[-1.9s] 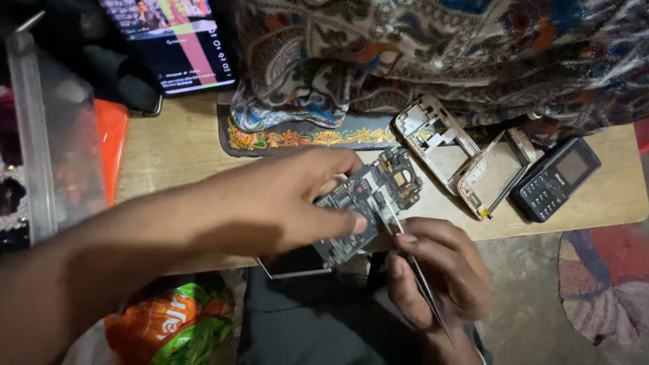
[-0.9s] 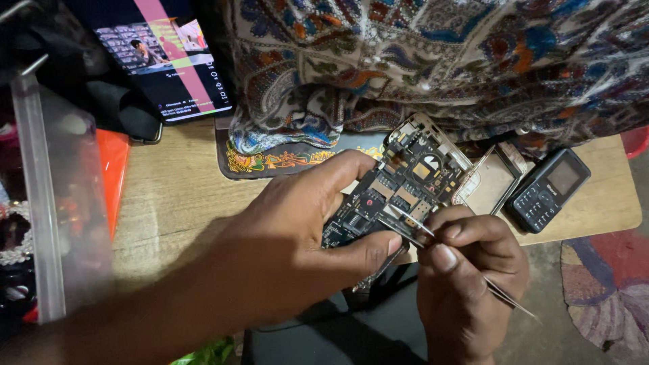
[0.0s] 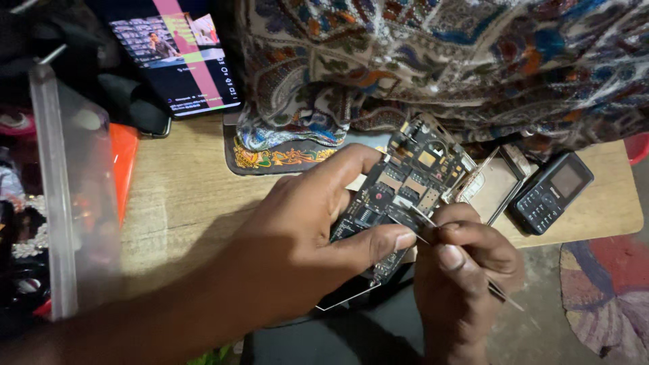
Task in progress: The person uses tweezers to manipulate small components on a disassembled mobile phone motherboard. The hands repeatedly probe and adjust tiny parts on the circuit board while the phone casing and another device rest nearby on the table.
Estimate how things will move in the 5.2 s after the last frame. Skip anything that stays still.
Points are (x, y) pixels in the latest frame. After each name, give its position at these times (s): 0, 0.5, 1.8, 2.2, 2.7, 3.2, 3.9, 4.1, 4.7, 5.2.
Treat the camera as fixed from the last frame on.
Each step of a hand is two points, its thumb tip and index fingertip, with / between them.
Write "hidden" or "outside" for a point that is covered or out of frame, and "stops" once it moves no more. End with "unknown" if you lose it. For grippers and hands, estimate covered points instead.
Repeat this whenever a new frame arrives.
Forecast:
black phone motherboard with attached screen: (392, 200) (373, 198) (342, 183) (361, 184) (357, 188) (354, 179) (381, 184) (371, 181) (381, 183) (359, 177)
metal tweezers: (469, 264) (437, 246) (462, 235) (454, 231) (451, 232) (443, 234) (457, 234) (463, 234) (459, 236) (462, 240)
left hand: (410, 235)/(408, 165) (398, 227)/(392, 180) (355, 211)/(338, 162) (374, 215)/(363, 161) (372, 223)/(361, 172) (372, 206)/(355, 165) (399, 223)/(390, 166) (390, 217)/(376, 163) (400, 216)/(387, 159) (380, 206)/(361, 165)
right hand: (450, 255)/(447, 238) (418, 242)/(417, 226) (431, 231)/(432, 217) (433, 231)/(431, 213) (423, 228)/(425, 213) (422, 232)/(423, 214) (434, 233)/(436, 220) (436, 227)/(437, 215) (437, 235)/(437, 227) (440, 236)/(430, 225)

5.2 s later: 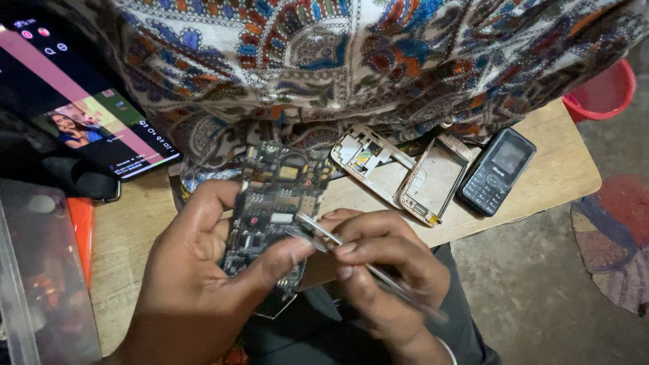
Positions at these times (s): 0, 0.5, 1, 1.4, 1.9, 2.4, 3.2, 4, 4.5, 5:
black phone motherboard with attached screen: (274, 221) (281, 223) (273, 228) (282, 229) (271, 225) (288, 229) stops
metal tweezers: (369, 267) (375, 255) (365, 260) (363, 251) (343, 262) (365, 251) (365, 249) (364, 246) (367, 251) (365, 254)
left hand: (296, 246)/(276, 207) (300, 253)/(289, 201) (300, 254)/(281, 205) (301, 251)/(282, 207) (287, 243)/(276, 212) (306, 261)/(287, 202) (305, 258)/(291, 208) (301, 259)/(300, 214) (303, 258)/(285, 204) (304, 259)/(287, 212)
right hand: (346, 268)/(340, 256) (354, 256)/(356, 242) (338, 255)/(342, 245) (338, 250)/(352, 239) (324, 263)/(329, 248) (342, 252)/(355, 239) (343, 249)/(357, 239) (343, 250)/(361, 235) (342, 250)/(360, 238) (339, 255)/(357, 243)

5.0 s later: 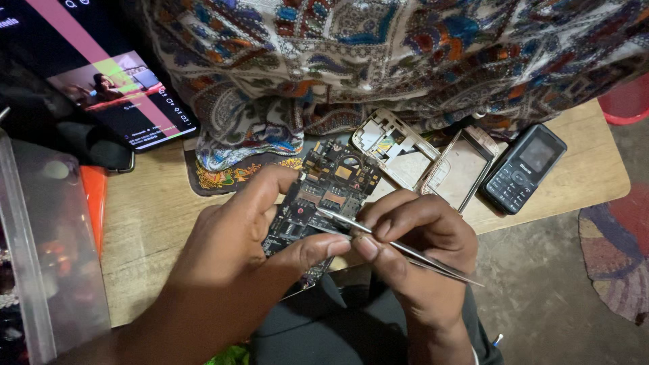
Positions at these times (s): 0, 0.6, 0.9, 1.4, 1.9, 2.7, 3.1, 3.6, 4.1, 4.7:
black phone motherboard with attached screen: (316, 214) (311, 209) (314, 209) (316, 209) (317, 211) (314, 208) (305, 209) (293, 222) (285, 226) (286, 227)
metal tweezers: (398, 245) (390, 239) (392, 238) (393, 238) (396, 241) (392, 239) (380, 245) (389, 270) (351, 289) (343, 288)
left hand: (337, 245)/(317, 196) (334, 234)/(317, 183) (336, 240)/(316, 180) (338, 237)/(316, 174) (327, 239)/(305, 183) (331, 237)/(326, 184) (327, 238)/(310, 175) (290, 255)/(295, 186) (280, 264)/(279, 197) (283, 264)/(276, 198)
right hand: (370, 244)/(390, 233) (364, 231)/(381, 223) (370, 237)/(388, 224) (366, 235)/(386, 225) (372, 238)/(387, 231) (371, 235)/(387, 228) (356, 236)/(367, 221) (359, 250)/(360, 242) (327, 277)/(335, 266) (318, 272)/(325, 264)

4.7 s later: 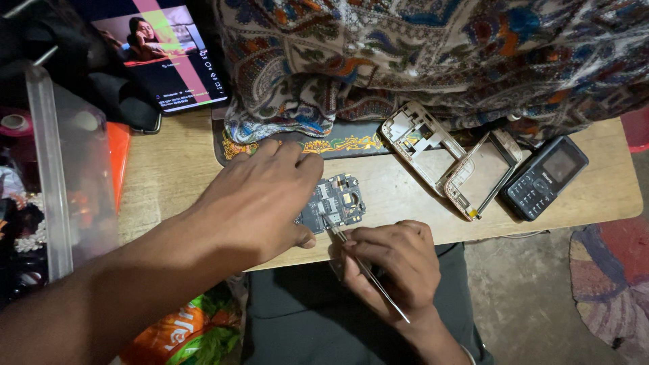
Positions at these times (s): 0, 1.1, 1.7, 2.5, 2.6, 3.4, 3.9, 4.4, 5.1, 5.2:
black phone motherboard with attached screen: (312, 208) (319, 178) (338, 224) (322, 199) (321, 201) (318, 222) stops
metal tweezers: (369, 274) (414, 265) (474, 257) (458, 264) (431, 263) (394, 246) (391, 252) stops
left hand: (305, 244)/(305, 178) (298, 191)/(305, 176) (310, 246)/(315, 230) (318, 225)/(326, 175) (318, 228)/(326, 162) (296, 250)/(311, 190) (297, 247)/(315, 189) (298, 249)/(315, 193) (289, 238)/(314, 195) (293, 243)/(315, 195)
right hand: (344, 255)/(353, 248) (401, 254)/(417, 248) (481, 260)/(487, 255) (459, 255)/(469, 247) (419, 247)/(439, 239) (362, 242)/(365, 228) (355, 248)/(361, 236) (356, 251)/(358, 237) (365, 255)/(359, 241) (363, 255)/(357, 241)

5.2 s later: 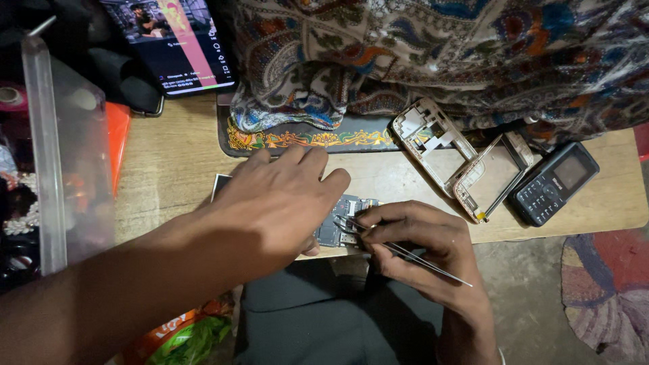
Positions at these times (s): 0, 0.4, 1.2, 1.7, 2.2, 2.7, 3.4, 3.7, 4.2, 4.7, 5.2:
metal tweezers: (404, 251) (404, 253) (400, 258) (396, 262) (400, 262) (398, 271) (392, 270) (391, 272) (393, 270) (389, 264) (392, 264)
right hand: (378, 255)/(372, 241) (377, 255)/(368, 239) (370, 254)/(369, 243) (366, 260)/(365, 245) (371, 250)/(376, 241) (363, 259)/(366, 245) (358, 261)/(361, 249) (356, 260)/(360, 247) (353, 266)/(356, 250) (359, 260)/(362, 246) (361, 259)/(362, 248)

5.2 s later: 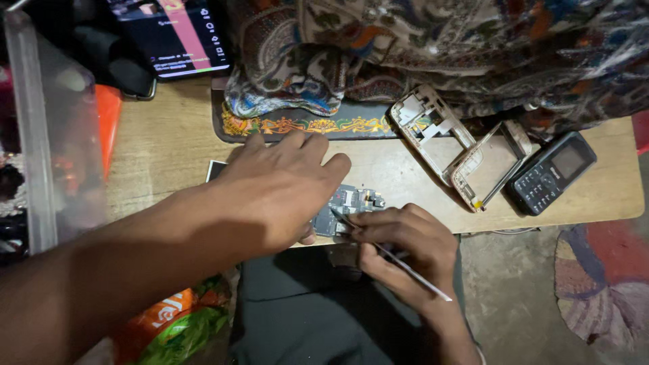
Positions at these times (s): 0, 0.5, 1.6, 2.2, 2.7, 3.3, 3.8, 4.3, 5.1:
metal tweezers: (390, 255) (394, 262) (391, 259) (398, 258) (399, 256) (402, 264) (401, 263) (395, 260) (401, 268)
right hand: (359, 251)/(361, 239) (358, 252)/(360, 243) (364, 246)/(367, 236) (365, 254)/(367, 241) (367, 247)/(371, 236) (362, 266)/(362, 252) (362, 262)/(365, 250) (364, 254)/(367, 243) (360, 268)/(360, 257)

